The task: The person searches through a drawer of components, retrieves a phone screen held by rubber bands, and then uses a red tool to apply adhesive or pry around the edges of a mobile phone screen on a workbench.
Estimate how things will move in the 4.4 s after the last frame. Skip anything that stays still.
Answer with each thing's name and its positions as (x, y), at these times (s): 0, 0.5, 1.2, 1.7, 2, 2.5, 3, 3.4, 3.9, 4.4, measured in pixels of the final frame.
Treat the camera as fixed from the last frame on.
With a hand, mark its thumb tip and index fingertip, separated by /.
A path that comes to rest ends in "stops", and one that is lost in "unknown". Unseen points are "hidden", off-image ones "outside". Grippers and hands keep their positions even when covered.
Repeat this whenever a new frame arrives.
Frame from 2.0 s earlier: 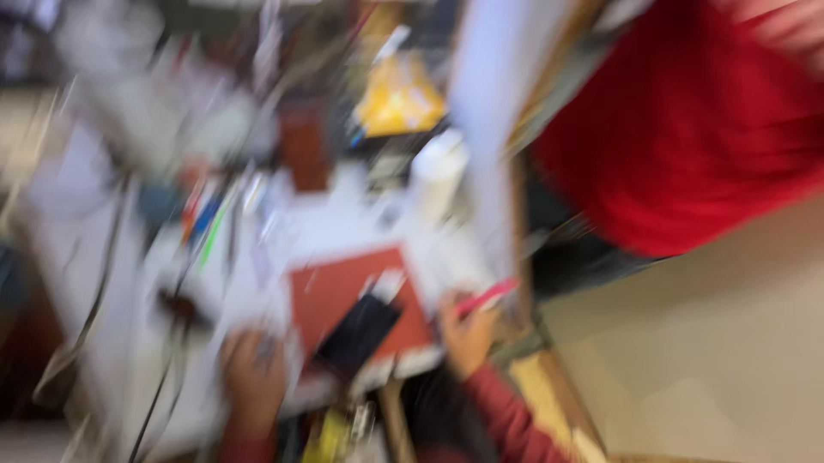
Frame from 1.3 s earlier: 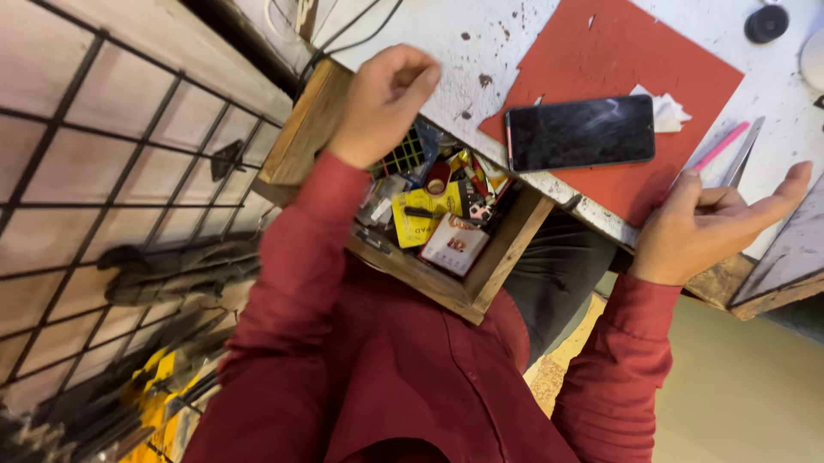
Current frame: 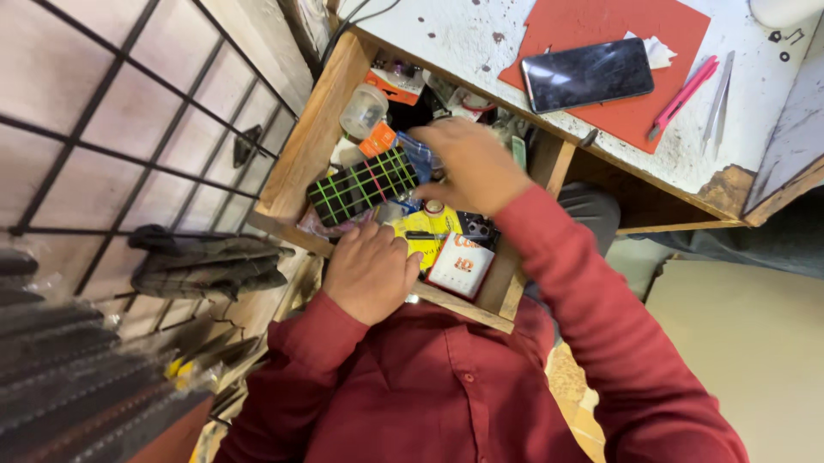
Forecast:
wooden drawer: (412, 180) (426, 164) stops
phone wrapped in green rubber bands: (363, 186) (415, 236) (374, 157) (295, 127) (279, 131) (277, 133) (295, 126) (312, 122) (312, 120) (308, 113)
pink and white packet: (444, 122) (444, 122) (444, 122) (444, 122) (444, 122) (444, 122) (444, 122) (442, 161) (439, 206) (436, 248)
orange-topped blister pack: (395, 80) (395, 80) (395, 80) (395, 80) (395, 80) (395, 80) (395, 80) (395, 80) (395, 80) (422, 113)
small pink parts bag: hidden (335, 210) (335, 203) (336, 198) (338, 181) stops
clear bag with orange label: (377, 140) (377, 140) (377, 140) (377, 140) (369, 147) (379, 139) (402, 192) stops
left hand: (417, 259)/(395, 259) (340, 237)/(336, 230) (377, 175)/(352, 144) (274, 145)/(252, 124) (259, 151)/(238, 133) (257, 155)/(243, 139) (273, 143)/(259, 125) (290, 136)/(274, 115) (290, 132)/(276, 114) (287, 124)/(278, 109)
right hand: (421, 193)/(416, 132) (455, 238)/(426, 199) (407, 185)/(419, 167) (401, 223)/(366, 212) (426, 194)/(399, 171) (408, 176)/(398, 145) (416, 189)/(404, 151) (423, 147)/(437, 104) (417, 119)/(463, 78) (423, 205)/(445, 189)

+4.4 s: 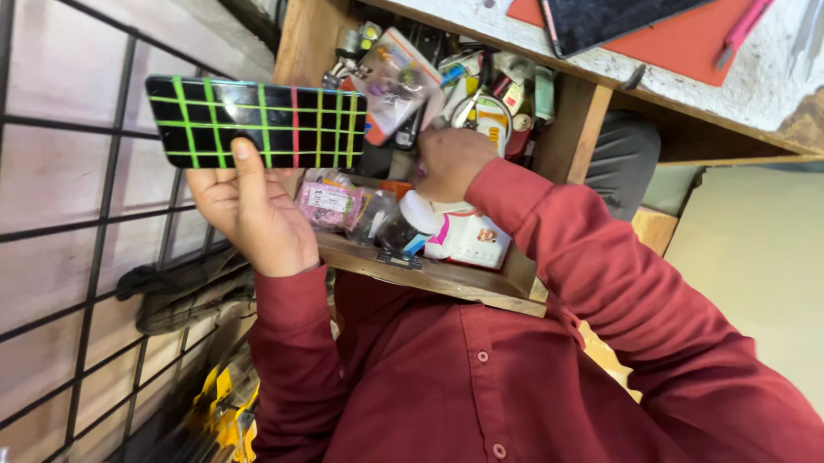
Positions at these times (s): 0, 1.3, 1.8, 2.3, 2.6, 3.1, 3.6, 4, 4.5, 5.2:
phone wrapped in green rubber bands: (257, 123) (259, 135) (251, 140) (248, 143) (254, 138) (242, 121) (249, 113) (246, 162) (216, 189) (200, 201)
white box with red edges: (479, 239) (479, 239) (479, 239) (466, 229) hidden hidden hidden (467, 103) stops
pink and white packet: (442, 231) (403, 162) stops
orange-topped blister pack: (393, 84) hidden hidden hidden hidden hidden hidden (332, 63) stops
small pink parts bag: (330, 201) (330, 201) (330, 201) (330, 201) (330, 201) (330, 201) (330, 201) (330, 201) (330, 201) (330, 174)
yellow packet: hidden hidden hidden hidden (421, 159) (421, 51) (441, 31) (391, 127) stops
white B-7000 glue tube: (491, 126) (491, 126) (491, 126) (491, 126) (410, 100) hidden hidden hidden hidden hidden
left hand: (238, 141)/(221, 126) (240, 158)/(221, 141) (235, 166)/(211, 152) (229, 166)/(208, 155) (236, 160)/(217, 147) (222, 146)/(189, 122) (229, 130)/(209, 110) (230, 187)/(206, 180) (191, 215)/(163, 193) (175, 233)/(154, 212)
right hand: (417, 186)/(436, 161) (434, 112)/(391, 59) (486, 197)/(483, 200) (485, 246)/(487, 184) (460, 172)/(429, 108) (452, 119)/(460, 52) (451, 111)/(431, 17) (396, 203)/(361, 180) (358, 195)/(377, 168) (351, 279)/(309, 275)

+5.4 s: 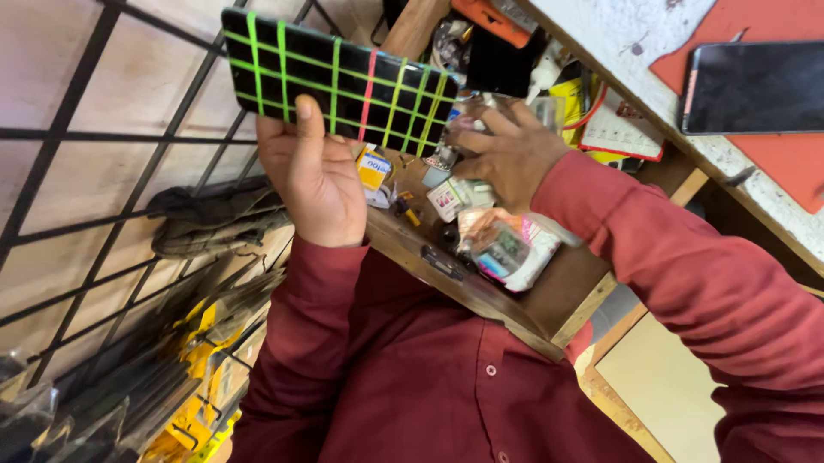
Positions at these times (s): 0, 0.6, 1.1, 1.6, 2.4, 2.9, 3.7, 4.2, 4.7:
phone wrapped in green rubber bands: (341, 84) (369, 74) (378, 73) (381, 67) (395, 62) (386, 62) (397, 99) (418, 64) (446, 73)
white box with red edges: (622, 129) (622, 129) (622, 129) (622, 129) (622, 129) (622, 129) (596, 148) (608, 153) (608, 153)
orange-topped blister pack: (496, 15) (518, 52) (500, 48) (448, 180) hidden hidden outside stops
small pink parts bag: (472, 118) (478, 144) (482, 165) hidden hidden hidden hidden hidden hidden
left hand: (302, 104)/(292, 74) (332, 91)/(321, 61) (342, 87)/(334, 62) (346, 86)/(338, 61) (360, 74)/(358, 57) (351, 81)/(350, 65) (370, 84)/(362, 75) (385, 73)/(373, 65) (405, 74)/(390, 47)
right hand: (501, 208)/(454, 180) (453, 191)/(459, 122) (483, 60)/(533, 56) (436, 185)/(496, 110) (474, 193)/(483, 118) (502, 108)/(534, 65) (522, 112)/(562, 97) (500, 98)/(553, 55) (654, 81)/(679, 76)

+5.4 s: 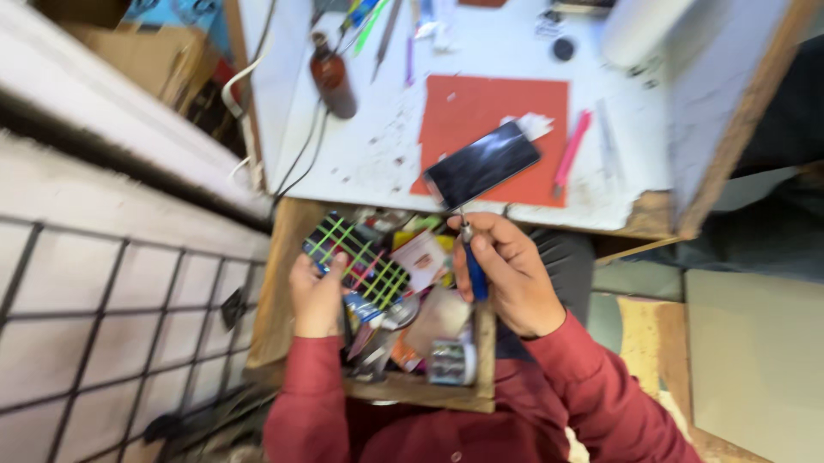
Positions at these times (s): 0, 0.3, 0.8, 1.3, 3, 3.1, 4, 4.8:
phone wrapped in green rubber bands: (355, 260) (365, 227) (411, 198) (411, 198) (411, 198) (411, 198) (411, 198) hidden
blue-handled precision tool: (474, 261) (571, 229) (596, 230) (572, 230) (583, 211) (592, 217) hidden hidden
left hand: (340, 257)/(331, 247) (354, 225)/(331, 223) (541, 194)/(545, 171) (525, 105)/(537, 110) (579, 145)/(584, 147) (585, 146)/(590, 147) (517, 111)/(526, 106) (460, 128)/(457, 152)
right hand: (474, 242)/(452, 227) (599, 213)/(561, 190) (631, 209)/(587, 188) (577, 224)/(548, 224) (604, 242)/(577, 232) (625, 237)/(586, 231) (710, 224)/(672, 212) (726, 186)/(745, 171)

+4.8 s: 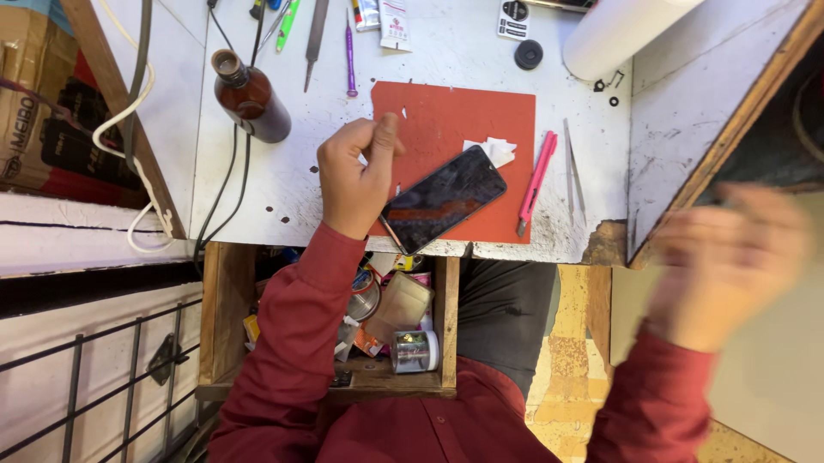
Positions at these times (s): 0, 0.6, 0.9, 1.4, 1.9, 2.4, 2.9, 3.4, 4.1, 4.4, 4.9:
pink craft knife: (537, 180) (594, 130) (516, 164) (465, 152) (451, 152) (450, 157) (454, 158) (457, 171) (454, 162) stops
left hand: (394, 118)/(393, 145) (376, 117)/(372, 119) (394, 142)/(391, 137) (405, 199)/(395, 181) (402, 200)/(383, 189) stops
right hand: (688, 220)/(711, 205) (564, 188)/(585, 151) (495, 182)/(500, 173) (438, 189)/(447, 176) stops

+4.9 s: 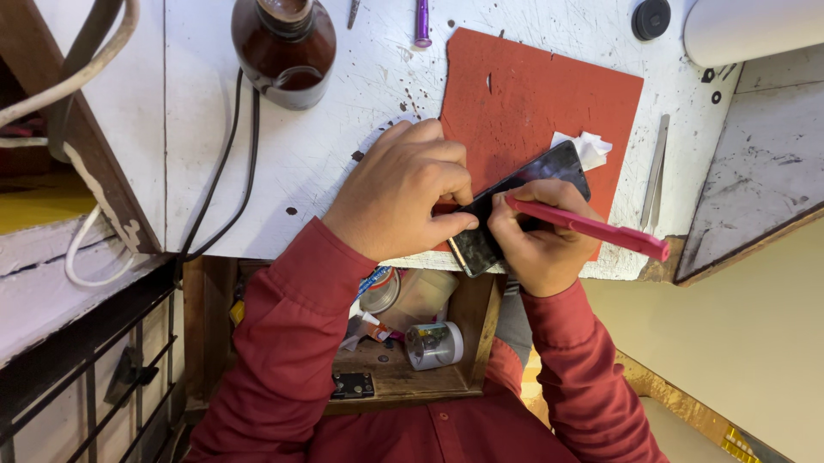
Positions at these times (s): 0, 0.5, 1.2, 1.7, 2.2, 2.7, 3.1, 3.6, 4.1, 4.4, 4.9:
pink craft knife: (586, 226) (587, 222) (592, 221) (588, 225) (588, 224) (586, 223) (595, 228) (592, 226) (595, 223) (594, 223) (605, 208)
right hand: (497, 202)/(519, 197) (498, 202)/(522, 195) (499, 201)/(523, 195) (500, 200)/(523, 195) (502, 197)/(524, 194) (502, 196)/(524, 194) (507, 195)/(528, 194) (504, 197)/(527, 194) (507, 195)/(527, 194) (506, 195)/(527, 195) (520, 192)/(543, 188)

